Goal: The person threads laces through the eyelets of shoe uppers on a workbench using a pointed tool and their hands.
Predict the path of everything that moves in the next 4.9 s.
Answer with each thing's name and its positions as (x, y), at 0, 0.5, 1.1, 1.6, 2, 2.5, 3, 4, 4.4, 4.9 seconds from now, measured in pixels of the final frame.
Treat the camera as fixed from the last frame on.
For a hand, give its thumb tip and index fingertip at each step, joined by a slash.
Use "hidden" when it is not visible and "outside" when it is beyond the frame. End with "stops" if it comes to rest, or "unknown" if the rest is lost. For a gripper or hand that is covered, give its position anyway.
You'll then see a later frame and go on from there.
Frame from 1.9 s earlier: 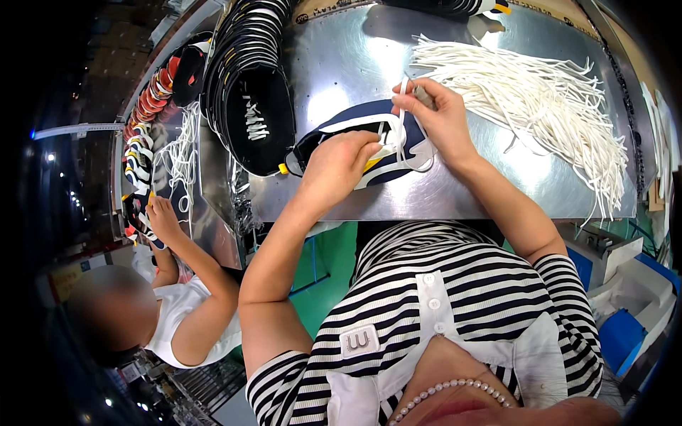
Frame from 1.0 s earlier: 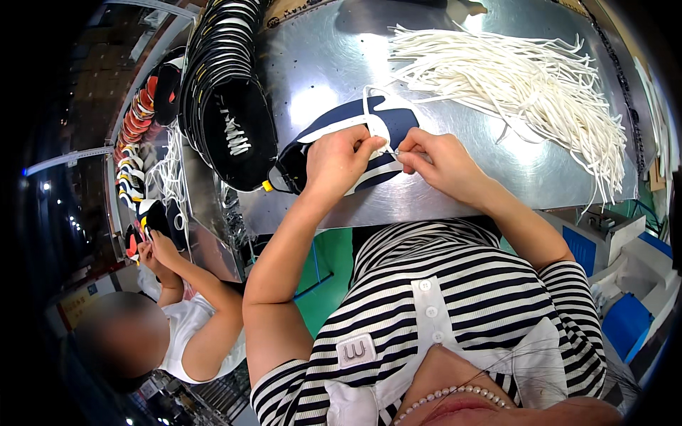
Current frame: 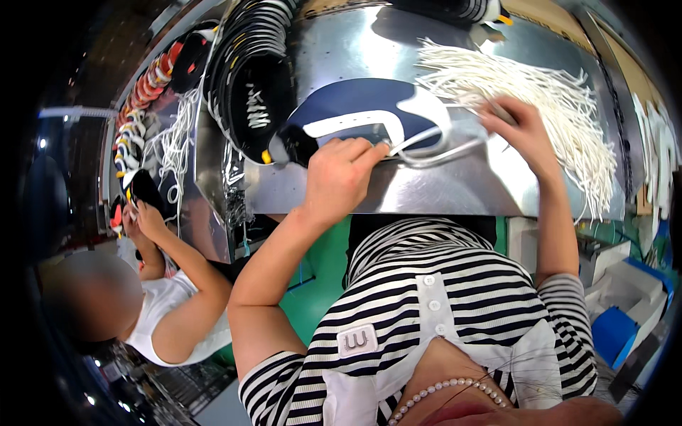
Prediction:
navy and white shoe upper: (362, 130) (363, 115) (376, 109) (446, 109) (415, 91) (383, 94) (404, 123) (407, 111) (409, 124) (383, 205)
white shoelace: (432, 151) (412, 175) (416, 169) (314, 126) (430, 99) (430, 101) (436, 131) (441, 134) (434, 139) (429, 202)
left hand: (372, 162)/(383, 151) (383, 130)/(382, 139) (384, 120)/(383, 119) (184, 137)/(179, 139) (388, 84)/(395, 76) (388, 101)/(384, 97) (418, 99)/(417, 114) (419, 115)/(416, 117) (427, 127)/(428, 126) (409, 191)/(403, 177)
right hand: (481, 129)/(477, 123) (421, 115)/(429, 88) (423, 112)/(432, 91) (493, 123)/(496, 104) (483, 83)/(478, 74) (441, 83)/(437, 84) (429, 111)/(432, 95) (446, 113)/(447, 114) (431, 121)/(438, 118) (429, 157)/(421, 144)

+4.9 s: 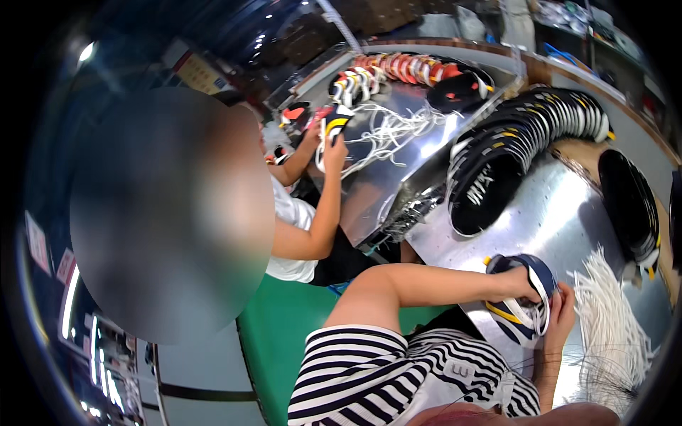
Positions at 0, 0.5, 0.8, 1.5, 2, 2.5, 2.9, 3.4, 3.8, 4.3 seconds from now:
navy and white shoe upper: (522, 298) (538, 251) (556, 266) (564, 263) (572, 272) (566, 272) (562, 269) (549, 272) (551, 274) (564, 263)
white shoelace: (539, 315) (544, 227) (564, 279) (562, 273) (566, 277) (555, 286) (571, 278) (556, 286) (551, 286) (565, 271)
left hand: (537, 302)/(539, 294) (526, 248)/(536, 250) (547, 278)/(550, 275) (553, 280)/(552, 270) (553, 287)/(554, 281) (550, 290)/(552, 286) (549, 291)/(559, 266) (550, 272)/(551, 257) (549, 278)/(553, 265) (553, 252)/(558, 239)
right hand: (557, 294)/(558, 285) (572, 256)/(576, 250) (583, 265)/(585, 257) (560, 288)/(563, 285) (569, 282)/(570, 274) (559, 283)/(560, 276) (580, 263)/(580, 256) (566, 278)/(566, 274) (557, 281)/(559, 281) (566, 290)/(572, 287)

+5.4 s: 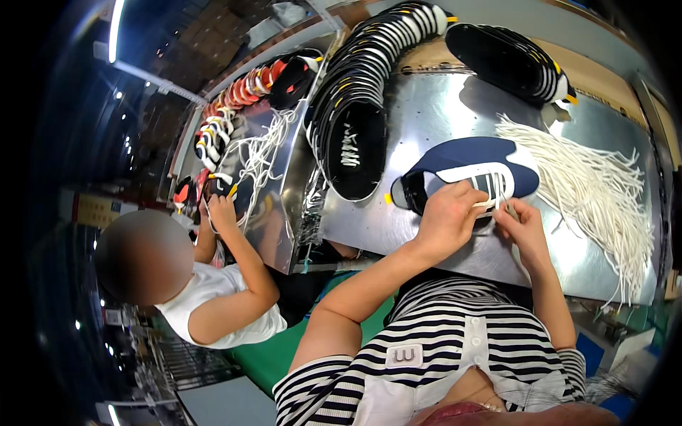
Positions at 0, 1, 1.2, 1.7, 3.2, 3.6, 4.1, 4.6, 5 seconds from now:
navy and white shoe upper: (469, 179) (477, 169) (474, 169) (486, 174) (465, 193) (458, 186) (461, 189) (471, 190) (473, 188)
white shoelace: (492, 190) (490, 173) (493, 173) (500, 178) (483, 198) (478, 192) (479, 198) (480, 201) (488, 193)
left hand: (482, 210)/(483, 198) (488, 191)/(481, 179) (485, 188)/(477, 178) (495, 195)/(487, 186) (477, 192)/(461, 169) (470, 189)/(461, 173) (471, 191)/(464, 176) (468, 189)/(468, 177) (474, 187)/(471, 169)
right hand: (493, 217)/(493, 222) (493, 178)/(497, 172) (503, 187)/(509, 181) (510, 202)/(513, 204) (481, 182)/(481, 178) (489, 185)/(492, 182) (490, 192)/(493, 192) (484, 193)/(489, 183) (501, 179)/(502, 174)

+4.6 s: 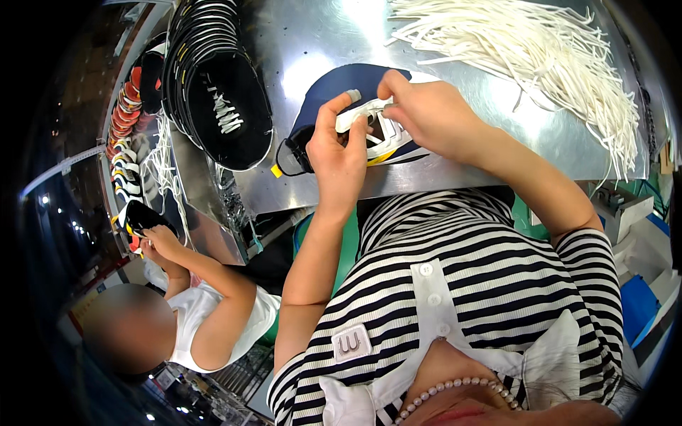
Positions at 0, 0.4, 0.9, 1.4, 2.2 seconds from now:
navy and white shoe upper: (368, 117) (372, 112) (373, 106) (381, 109) (369, 117)
white shoelace: (388, 128) (395, 112) (389, 116) (389, 112) (391, 108)
left hand: (362, 118)/(356, 100) (372, 111)/(358, 87) (378, 107)/(359, 79) (364, 82)/(354, 73) (383, 141)/(368, 131)
right hand: (389, 114)/(392, 97) (408, 84)/(409, 76) (401, 104)/(391, 89) (399, 171)/(387, 165) (385, 133)/(389, 135)

